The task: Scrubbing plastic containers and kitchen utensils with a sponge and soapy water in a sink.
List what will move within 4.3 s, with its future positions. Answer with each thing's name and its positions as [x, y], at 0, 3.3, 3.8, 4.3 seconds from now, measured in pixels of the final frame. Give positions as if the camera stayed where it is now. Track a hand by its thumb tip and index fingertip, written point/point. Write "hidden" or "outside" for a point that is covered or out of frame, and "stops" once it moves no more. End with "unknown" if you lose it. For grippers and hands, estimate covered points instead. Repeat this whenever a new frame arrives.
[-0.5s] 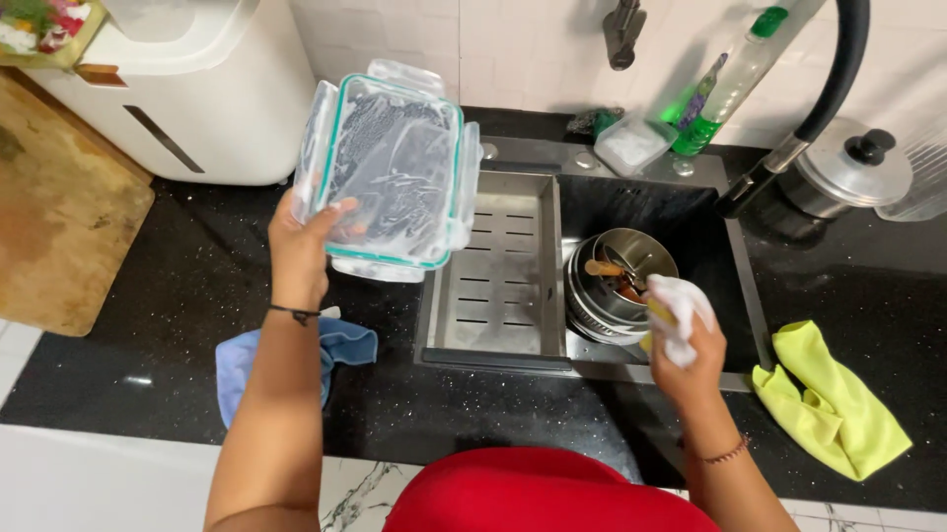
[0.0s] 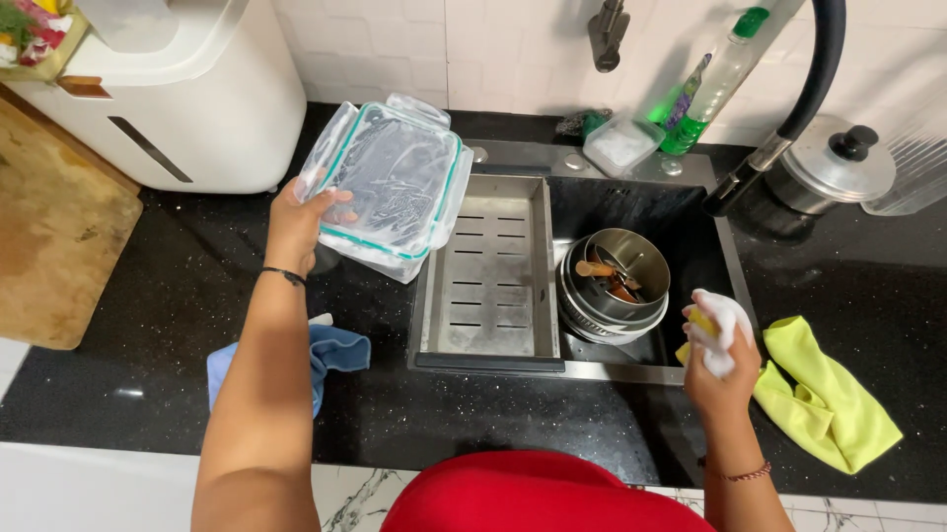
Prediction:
soapy yellow sponge: [710, 328] [740, 267] stops
left hand: [332, 190]/[331, 170] [587, 141]/[561, 146] unknown
right hand: [696, 327]/[699, 297] [738, 260]/[744, 238] [738, 263]/[743, 240] [735, 267]/[739, 244]

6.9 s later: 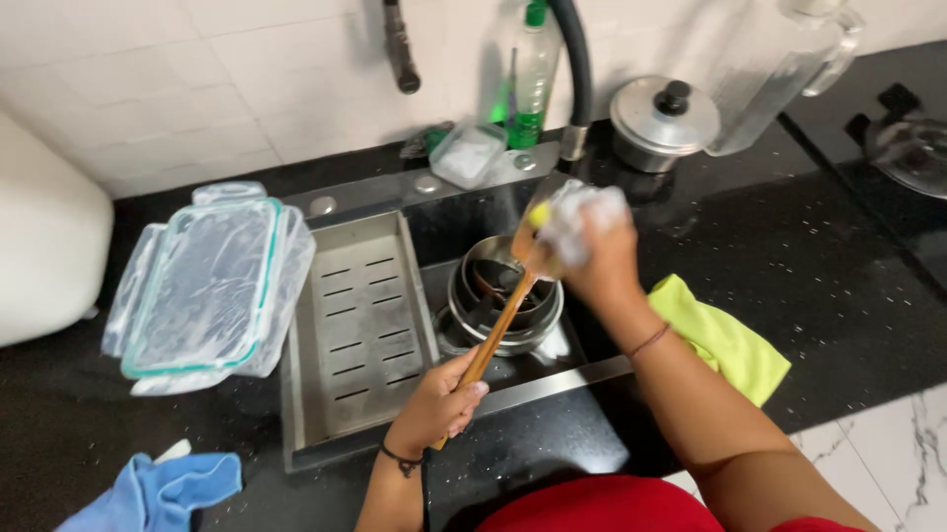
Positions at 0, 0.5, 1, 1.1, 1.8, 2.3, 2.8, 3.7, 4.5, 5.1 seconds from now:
soapy yellow sponge: [564, 222] [619, 236] [606, 240] [568, 284] [620, 220] [620, 209] [614, 220] [561, 263] [571, 257] [543, 289]
slotted wooden spatula: [511, 307] [535, 324] [532, 319] [531, 318] [533, 325] [530, 331] [522, 322] [512, 303] [527, 320] [523, 317]
left hand: [483, 390]/[488, 345] [501, 402]/[509, 355] [500, 401]/[508, 354] [500, 400]/[507, 353] [501, 404]/[508, 359] [499, 403]/[505, 358] [495, 397]/[501, 352] [477, 370]/[467, 365] [484, 375]/[472, 368] [484, 375]/[472, 362]
right hand: [547, 241]/[560, 227] [607, 243]/[621, 227] [593, 253]/[607, 239] [561, 284]/[574, 271] [596, 229]/[612, 219] [597, 219]/[613, 203] [595, 229]/[609, 218] [557, 274]/[564, 263] [561, 258]/[568, 246] [536, 289]/[547, 278]

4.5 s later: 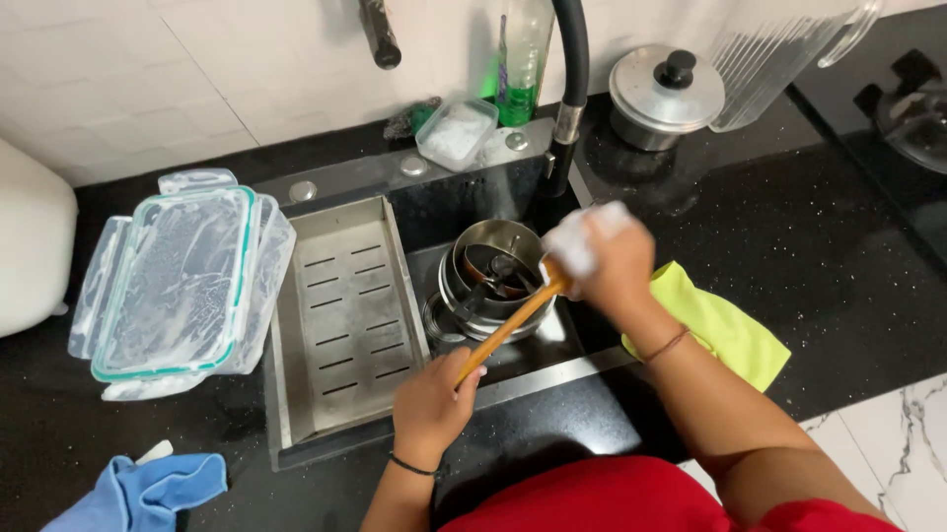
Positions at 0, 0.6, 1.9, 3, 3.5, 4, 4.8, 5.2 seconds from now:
soapy yellow sponge: [573, 244] [542, 277] [609, 178] [668, 198] [655, 199] [629, 211] [520, 307] [433, 346]
slotted wooden spatula: [525, 310] [521, 306] [529, 301] [522, 295] [535, 307] [543, 318] [501, 258] [399, 332]
left hand: [480, 366]/[467, 359] [480, 366]/[468, 352] [483, 366]/[470, 349] [481, 366]/[470, 343] [499, 382]/[496, 363] [500, 388]/[510, 379] [453, 361]/[462, 327] [371, 329]/[391, 334]
right hand: [562, 244]/[570, 232] [535, 276]/[547, 266] [590, 192]/[604, 166] [640, 192]/[657, 185] [648, 197]/[661, 186] [646, 187]/[628, 183] [484, 313]/[495, 300] [405, 355]/[422, 333]

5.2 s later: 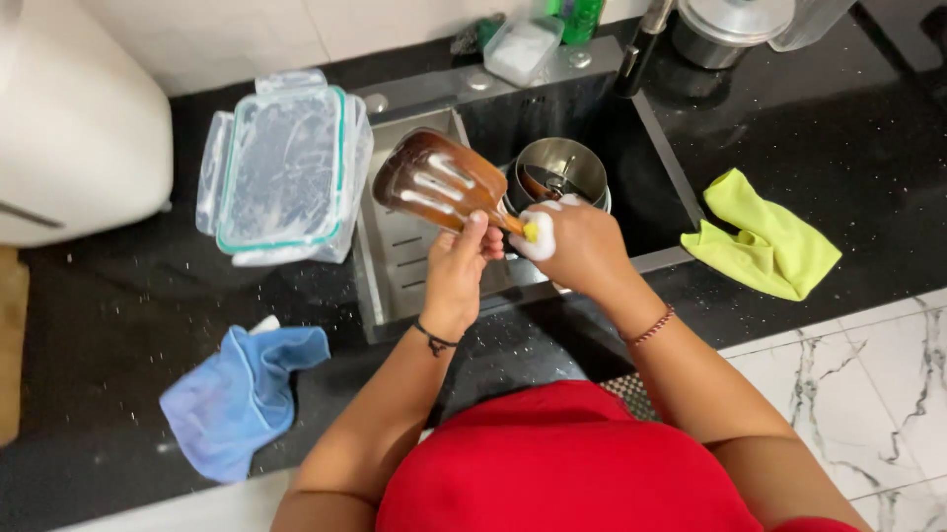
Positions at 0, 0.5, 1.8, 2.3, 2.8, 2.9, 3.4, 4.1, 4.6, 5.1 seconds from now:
soapy yellow sponge: [536, 232] [570, 230] [604, 158] [551, 168] [561, 166] [542, 180] [594, 161] [577, 178] [568, 191] [645, 160]
slotted wooden spatula: [503, 220] [459, 191] [502, 238] [506, 251] [507, 256] [506, 258] [513, 266] [514, 264] [509, 261] [487, 243]
left hand: [477, 217]/[492, 225] [418, 176]/[432, 182] [492, 266]/[505, 236] [495, 268]/[521, 250] [497, 272]/[523, 253] [496, 270]/[522, 253] [502, 266]/[532, 262] [502, 265]/[533, 260] [499, 264]/[528, 256] [489, 266]/[495, 232]
right hand: [510, 239]/[524, 221] [546, 243]/[555, 226] [581, 160]/[597, 117] [543, 193]/[537, 161] [543, 181]/[542, 140] [520, 201]/[522, 157] [575, 160]/[590, 133] [551, 195]/[558, 159] [550, 207]/[549, 165] [627, 156]/[638, 123]

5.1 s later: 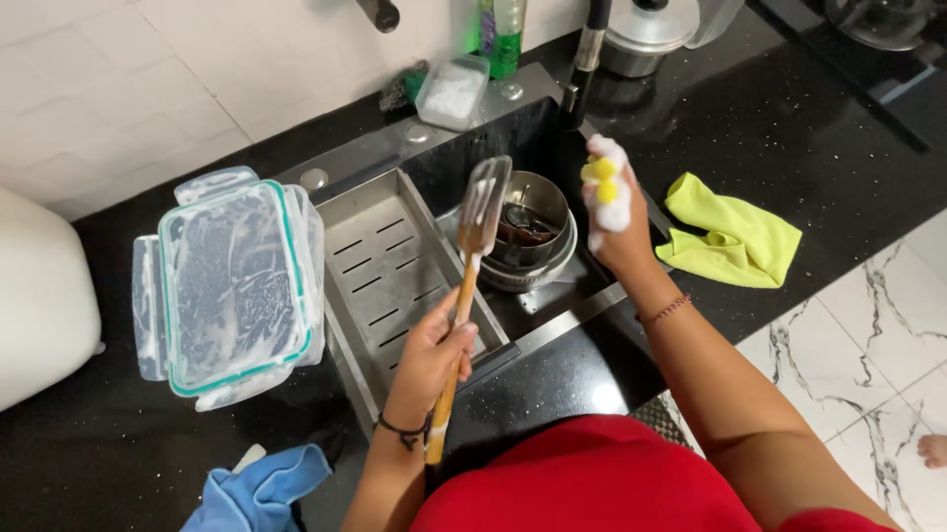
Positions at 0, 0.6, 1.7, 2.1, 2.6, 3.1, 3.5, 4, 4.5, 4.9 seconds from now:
soapy yellow sponge: [604, 185] [518, 202] [662, 214] [681, 207] [583, 164] [576, 149] stops
slotted wooden spatula: [465, 299] [484, 302] [384, 291] [386, 297] [398, 307] stops
left hand: [473, 325]/[470, 285] [486, 334]/[473, 287] [395, 313]/[375, 280] [394, 315]/[375, 280] [532, 199]/[515, 195] [525, 205]/[516, 202] [521, 206]/[512, 208] [519, 216]/[509, 217] [536, 190]/[523, 197] [499, 206]/[496, 204]
right hand: [585, 184]/[588, 150] [509, 226]/[496, 184] [645, 210]/[638, 199] [669, 205]/[659, 188] [585, 175]/[575, 163] [574, 158]/[568, 146] [575, 157]/[567, 144] [575, 157]/[567, 144] [584, 152]/[578, 148] [582, 156]/[574, 137]

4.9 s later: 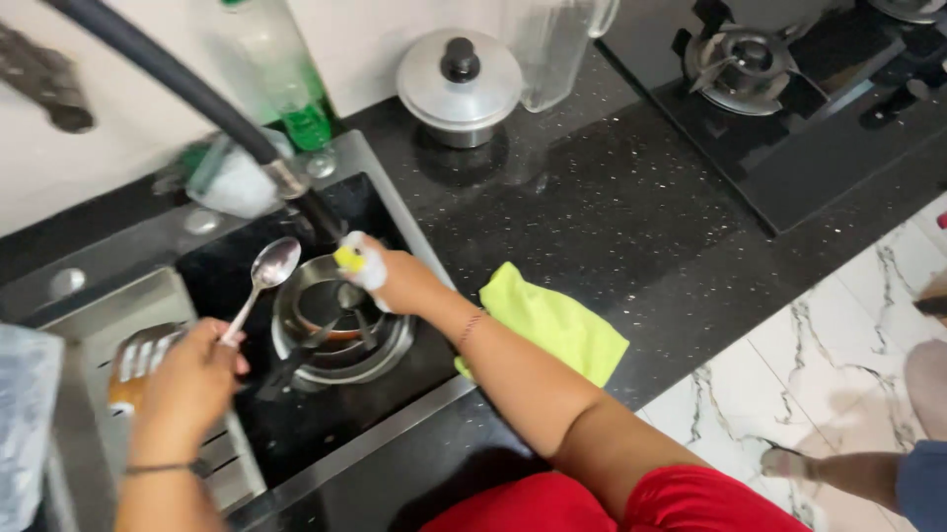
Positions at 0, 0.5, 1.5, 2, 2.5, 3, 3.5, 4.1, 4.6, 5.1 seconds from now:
soapy yellow sponge: [357, 262] [268, 295] [306, 315] [333, 307] [294, 316] [319, 277] [331, 322] [321, 364] [303, 379] [308, 358]
steel spoon: [254, 293] [245, 305] [257, 336] [227, 335] [249, 337] [250, 335] [322, 301] [290, 355] [250, 355] [112, 416]
left hand: [234, 346]/[243, 336] [250, 359]/[256, 327] [243, 372]/[251, 357] [213, 374]/[213, 361] [236, 371]/[229, 360] [242, 367]/[235, 358] [263, 372]/[251, 366] [267, 359]/[286, 351] [246, 367]/[269, 362] [107, 410]/[138, 385]
right hand: [351, 275]/[353, 247] [277, 301]/[267, 272] [305, 317]/[304, 305] [322, 309]/[316, 285] [284, 326]/[274, 285] [309, 308]/[307, 278] [316, 313]/[304, 329] [298, 373]/[315, 386] [284, 390]/[275, 378] [287, 363]/[290, 384]

